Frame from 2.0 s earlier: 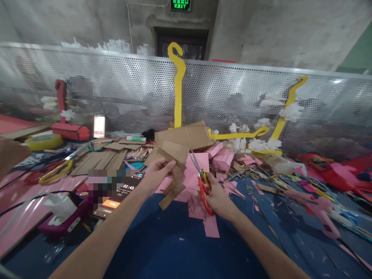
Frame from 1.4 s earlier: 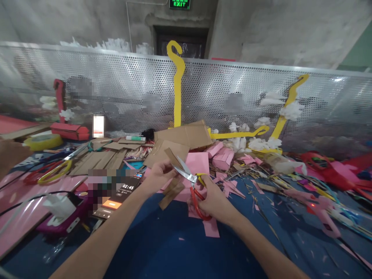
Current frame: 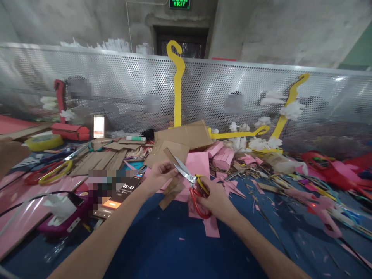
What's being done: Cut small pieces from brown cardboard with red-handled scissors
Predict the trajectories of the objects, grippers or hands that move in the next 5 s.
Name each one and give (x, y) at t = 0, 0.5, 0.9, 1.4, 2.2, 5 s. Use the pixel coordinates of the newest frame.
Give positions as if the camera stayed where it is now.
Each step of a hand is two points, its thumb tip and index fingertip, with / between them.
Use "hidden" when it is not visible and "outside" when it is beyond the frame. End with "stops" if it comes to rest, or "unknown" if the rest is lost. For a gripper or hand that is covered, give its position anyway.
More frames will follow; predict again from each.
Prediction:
small brown cardboard sheet: (173, 160) (173, 161) (174, 159) (175, 163) (175, 163) (175, 176)
left hand: (180, 170)/(180, 171) (182, 171)/(182, 170) (179, 166)/(180, 164) (182, 171)/(182, 170) (180, 170)/(182, 170) (184, 176)/(189, 177)
right hand: (198, 196)/(199, 190) (196, 194)/(200, 192) (197, 193)/(200, 181) (199, 192)/(198, 183) (199, 193)/(201, 191) (195, 193)/(197, 186)

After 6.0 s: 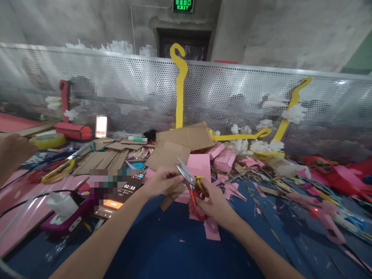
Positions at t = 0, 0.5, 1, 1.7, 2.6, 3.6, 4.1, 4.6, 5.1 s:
red and yellow handled scissors: (193, 184) (193, 184) (192, 184) (201, 177) (205, 178) (196, 183) stops
small brown cardboard sheet: (177, 177) (177, 176) (177, 176) (179, 174) hidden (175, 162) stops
right hand: (197, 197)/(196, 192) (196, 196)/(196, 193) (197, 197)/(197, 195) (198, 188)/(199, 187) (198, 186)/(201, 181) (198, 194)/(198, 188) (199, 193)/(199, 183) (197, 192)/(197, 186) (197, 193)/(196, 187)

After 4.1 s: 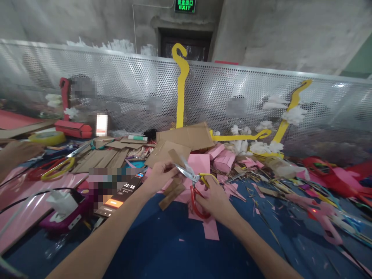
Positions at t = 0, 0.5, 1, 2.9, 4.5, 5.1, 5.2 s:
red and yellow handled scissors: (195, 180) (195, 180) (194, 181) (197, 180) (205, 175) (200, 179) (202, 182)
small brown cardboard sheet: (177, 161) (176, 161) (174, 160) (174, 163) (178, 173) (174, 170) (175, 172)
left hand: (183, 169)/(183, 170) (182, 169)/(182, 169) (181, 168)/(180, 170) (179, 164)/(177, 169) (184, 168)/(182, 174) (177, 162)/(177, 168) (175, 163)/(175, 160)
right hand: (199, 192)/(199, 183) (197, 192)/(197, 186) (197, 193)/(195, 187) (194, 192)/(198, 185) (202, 183)/(204, 179) (201, 188)/(203, 182) (204, 192)/(205, 184)

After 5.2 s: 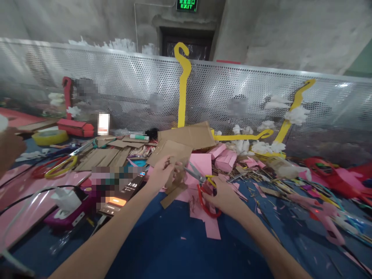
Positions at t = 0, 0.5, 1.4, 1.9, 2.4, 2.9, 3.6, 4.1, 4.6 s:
red and yellow handled scissors: (203, 181) (208, 180) (202, 173) (201, 175) (201, 175) (201, 175) (206, 173) (206, 174) (202, 176)
small brown cardboard sheet: (176, 170) (179, 180) (180, 166) (180, 169) stops
left hand: (177, 162)/(176, 159) (181, 184)/(179, 181) (182, 162)/(177, 168) (183, 167)/(179, 174) (185, 167)/(179, 175) (184, 167)/(179, 174) (183, 164)/(179, 172) (180, 169)/(179, 175) (181, 168)/(180, 175)
right hand: (205, 191)/(206, 183) (210, 187)/(212, 179) (205, 186)/(205, 172) (204, 189)/(202, 176) (204, 190)/(202, 177) (204, 190)/(201, 178) (204, 183)/(207, 178) (202, 185)/(207, 177) (200, 187)/(205, 176)

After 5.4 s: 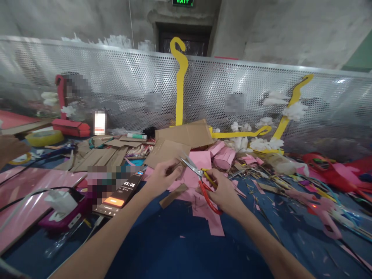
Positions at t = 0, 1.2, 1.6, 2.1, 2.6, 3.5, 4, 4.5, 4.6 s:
red and yellow handled scissors: (201, 174) (202, 175) (209, 170) (210, 171) (211, 171) (208, 173) (206, 175) stops
small brown cardboard sheet: (176, 168) (177, 168) (179, 167) (174, 158) (173, 159) (176, 158) (174, 158) (175, 165) (176, 166)
narrow brown cardboard strip: hidden hidden hidden (169, 182) (179, 188) stops
left hand: (182, 168)/(178, 177) (182, 168)/(179, 177) (182, 163)/(180, 176) (176, 159)/(176, 162) (168, 155)/(163, 155) (174, 158)/(173, 151) (175, 156)/(173, 165) (175, 163)/(183, 158) (177, 163)/(183, 158)
right hand: (199, 187)/(204, 178) (201, 186)/(208, 186) (202, 180)/(214, 184) (202, 180)/(209, 180) (202, 178)/(209, 179) (200, 182)/(206, 180) (199, 184)/(205, 180) stops

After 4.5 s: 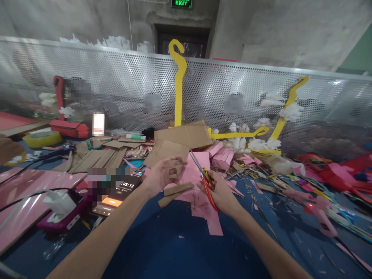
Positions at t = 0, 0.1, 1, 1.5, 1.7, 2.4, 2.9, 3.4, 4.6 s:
red and yellow handled scissors: (204, 175) (204, 176) (202, 176) (198, 177) stops
small brown cardboard sheet: (174, 166) (175, 166) (173, 156) (172, 158) stops
left hand: (174, 164)/(182, 159) (176, 163)/(182, 158) (182, 166)/(181, 166) (182, 168)/(181, 167) (183, 168)/(182, 165) (181, 168)/(181, 166) stops
right hand: (197, 185)/(202, 179) (198, 185)/(202, 179) (197, 186)/(203, 182) (198, 187)/(202, 177) (199, 188)/(202, 176) (199, 187)/(202, 177) (200, 187)/(202, 178) (199, 187)/(202, 179) (201, 188)/(205, 185)

